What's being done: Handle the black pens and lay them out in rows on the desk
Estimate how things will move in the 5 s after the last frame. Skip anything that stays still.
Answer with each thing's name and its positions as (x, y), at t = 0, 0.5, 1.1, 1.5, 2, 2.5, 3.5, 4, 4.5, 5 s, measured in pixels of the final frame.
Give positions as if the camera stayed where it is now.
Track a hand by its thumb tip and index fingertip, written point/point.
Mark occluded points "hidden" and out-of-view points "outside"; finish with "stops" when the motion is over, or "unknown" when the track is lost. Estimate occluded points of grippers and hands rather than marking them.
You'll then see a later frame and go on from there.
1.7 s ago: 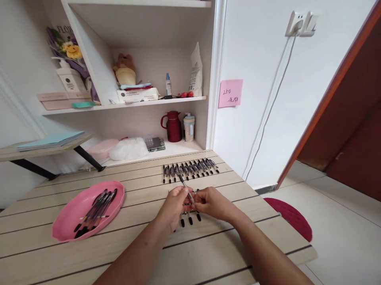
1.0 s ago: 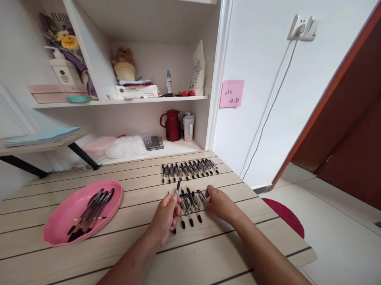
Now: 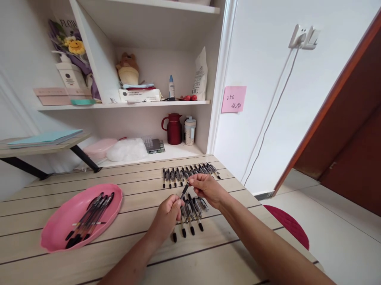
black gel pen: (181, 198) (176, 184) (178, 187) stops
clear pen cap with black clip: (203, 204) (203, 204) (203, 204) (203, 204) (203, 204) (203, 204) (203, 204) (197, 168) (190, 172) (184, 180)
small silver pen tip: (189, 182) (185, 170) (185, 176) (185, 176) hidden hidden (186, 179) (188, 178) hidden hidden
left hand: (182, 202)/(183, 209) (179, 188)/(179, 194) (179, 191)/(179, 198) (179, 191)/(181, 195) (180, 191)/(183, 197) (180, 192)/(182, 198) stops
right hand: (189, 181)/(190, 183) (186, 170)/(186, 172) (187, 175)/(186, 176) (186, 175)/(186, 176) (186, 174)/(185, 178) (185, 176)/(186, 178) (195, 185)/(196, 184) (196, 169)/(196, 171) (189, 172)/(190, 174) (183, 178)/(184, 180)

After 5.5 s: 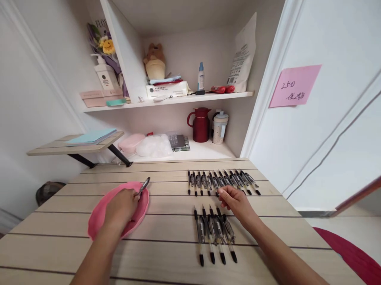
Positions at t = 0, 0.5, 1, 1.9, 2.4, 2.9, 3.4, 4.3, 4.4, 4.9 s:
black gel pen: (226, 234) (226, 234) (226, 234) (226, 234) (226, 234) (217, 218) (203, 211) (207, 215) stops
left hand: (139, 196)/(138, 204) (159, 207)/(159, 209) (212, 242)/(216, 248) (211, 238)/(213, 243) (206, 232)/(209, 237) (218, 217)/(219, 217) (207, 212)/(209, 217) (210, 219)/(210, 230) stops
right hand: (220, 190)/(220, 197) (221, 202)/(226, 208) (232, 223)/(236, 226) (242, 238)/(236, 236) (241, 240)/(239, 240) (230, 242)/(233, 251) (243, 242)/(238, 242) (219, 203)/(218, 202) (218, 204)/(217, 202) (219, 203)/(217, 206)

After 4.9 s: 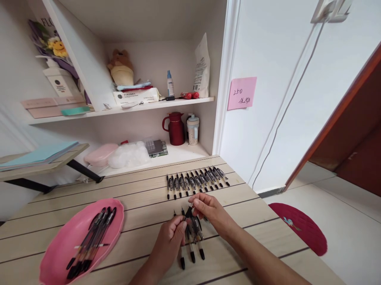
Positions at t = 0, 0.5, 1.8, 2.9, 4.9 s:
left hand: (187, 223)/(188, 234) (187, 223)/(188, 234) (188, 224)/(190, 235) (188, 223)/(187, 236) (115, 211)/(114, 216)
right hand: (192, 203)/(192, 207) (192, 205)/(194, 207) (193, 211)/(199, 212) (197, 199)/(197, 198) (197, 208)/(200, 214)

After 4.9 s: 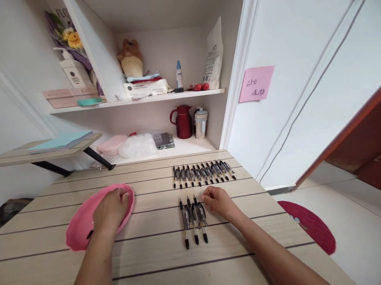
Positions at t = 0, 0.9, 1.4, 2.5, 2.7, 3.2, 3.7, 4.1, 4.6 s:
black gel pen: (200, 220) (198, 204) (199, 202) (195, 193) (194, 192) (196, 196) (193, 204) (189, 199) (183, 195)
small silver pen tip: hidden hidden hidden (212, 182) (213, 181) (212, 185) (206, 193) (201, 185) (193, 182)
left hand: (126, 194)/(125, 198) (206, 231)/(206, 215) (206, 230)/(206, 216) (182, 202)/(184, 199) (181, 200)/(182, 198) (183, 203)/(185, 201) (192, 207)/(193, 206) (188, 201)/(190, 202) (182, 198)/(185, 198)
right hand: (202, 197)/(205, 202) (207, 217)/(207, 211) (207, 210)/(211, 210) (213, 184)/(213, 184) (216, 181)/(213, 180) (213, 185)/(211, 181) (207, 194)/(205, 184) (202, 187)/(200, 178) (192, 183)/(190, 175)

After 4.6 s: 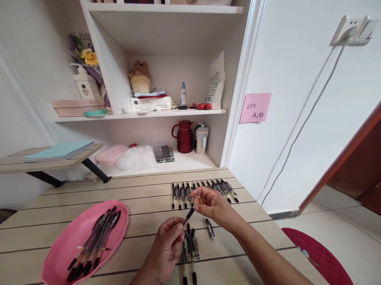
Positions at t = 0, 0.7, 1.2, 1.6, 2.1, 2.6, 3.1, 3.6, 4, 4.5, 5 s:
black gel pen: (185, 222) (182, 219) (182, 220) (182, 218) (181, 217) (179, 211) (183, 217) (183, 220) (182, 217) (145, 218) (108, 218)
clear pen cap with black clip: (210, 230) (210, 230) (210, 230) (210, 230) (210, 230) (209, 226) (198, 197) (190, 207) (191, 206) (151, 211) (112, 215)
small silver pen tip: (195, 206) (192, 202) hidden hidden hidden (186, 198) (191, 203) hidden hidden hidden hidden
left hand: (183, 224)/(185, 223) (182, 224)/(184, 221) (183, 223)/(183, 221) (182, 222)/(182, 219) (182, 224)/(181, 218) (179, 220)/(178, 217) (183, 222)/(183, 220) (182, 225)/(182, 224) (182, 224)/(183, 224) unknown
right hand: (194, 208)/(192, 198) (191, 208)/(189, 203) (190, 207)/(194, 206) (190, 205)/(190, 203) (191, 206)/(192, 206) (209, 224)/(204, 215) (197, 192)/(198, 193) (187, 206)/(186, 206) (187, 206)/(186, 205) (200, 231)/(201, 235) (204, 259)/(198, 257)

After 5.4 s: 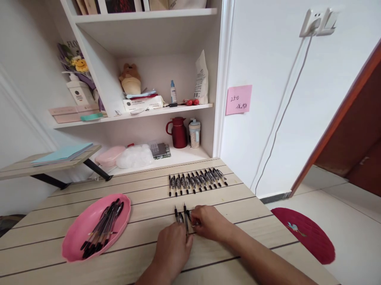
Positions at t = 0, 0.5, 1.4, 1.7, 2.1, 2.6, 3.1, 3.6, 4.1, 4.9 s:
black gel pen: (186, 222) (181, 211) (193, 208) (190, 210) (185, 212) (185, 213) (185, 214) (184, 214) (176, 206) (184, 211)
clear pen cap with black clip: (190, 216) (190, 216) (190, 216) (190, 216) (190, 216) (190, 216) (190, 216) (190, 216) (193, 219) (197, 197)
small silver pen tip: hidden (199, 196) (202, 189) (199, 194) (196, 199) hidden hidden hidden (186, 191) hidden
left hand: (189, 237)/(188, 238) (182, 219)/(180, 229) (189, 222)/(186, 227) (187, 218)/(190, 214) (185, 218)/(187, 210) (185, 219)/(187, 209) (186, 220)/(189, 211) (185, 219)/(190, 211) (178, 211)/(179, 206) (183, 218)/(186, 211)
right hand: (200, 228)/(196, 228) (201, 200)/(199, 198) (203, 192)/(202, 186) (198, 199)/(197, 191) (196, 200)/(197, 202) (196, 199)/(200, 204) (195, 198)/(203, 208) (194, 199)/(200, 208) (191, 212)/(194, 210) (198, 194)/(196, 194)

